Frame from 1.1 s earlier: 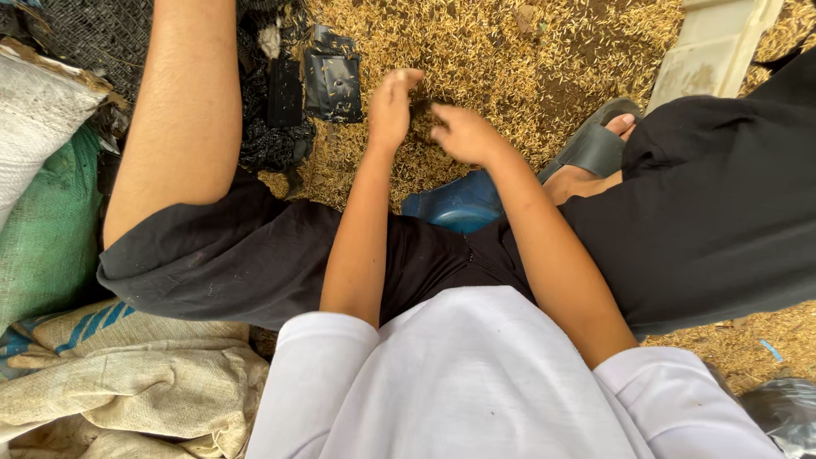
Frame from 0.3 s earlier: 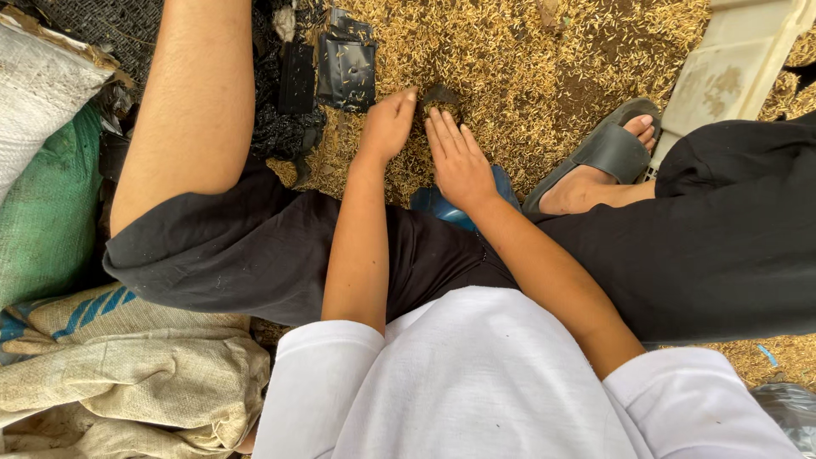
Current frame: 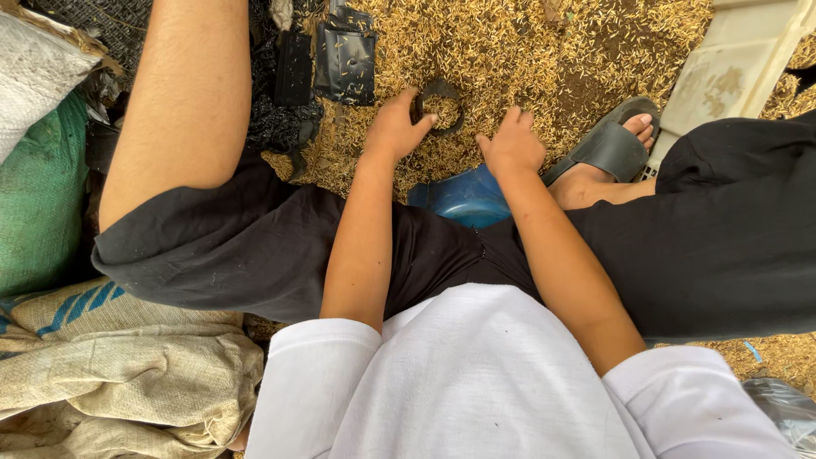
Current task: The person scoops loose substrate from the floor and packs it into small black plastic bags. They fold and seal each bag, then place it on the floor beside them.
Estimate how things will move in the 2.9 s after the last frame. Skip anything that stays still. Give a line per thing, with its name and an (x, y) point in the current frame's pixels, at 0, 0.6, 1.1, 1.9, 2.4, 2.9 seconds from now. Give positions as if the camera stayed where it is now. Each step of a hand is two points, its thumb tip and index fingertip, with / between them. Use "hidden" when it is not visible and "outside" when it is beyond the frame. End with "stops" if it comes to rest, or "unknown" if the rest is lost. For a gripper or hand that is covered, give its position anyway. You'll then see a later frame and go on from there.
small black plastic planting bag: (439, 107) (438, 96) (436, 107) (427, 104) (415, 97) (451, 91)
left hand: (433, 114)/(413, 86) (421, 84)/(427, 72) (419, 86)/(412, 91) (425, 84)/(409, 91) (392, 77)/(374, 47) (81, 264)/(47, 270)
right hand: (480, 134)/(512, 111) (453, 111)/(453, 107) (460, 124)/(455, 94) (439, 131)/(451, 112) (415, 116)/(414, 106) (468, 57)/(461, 59)

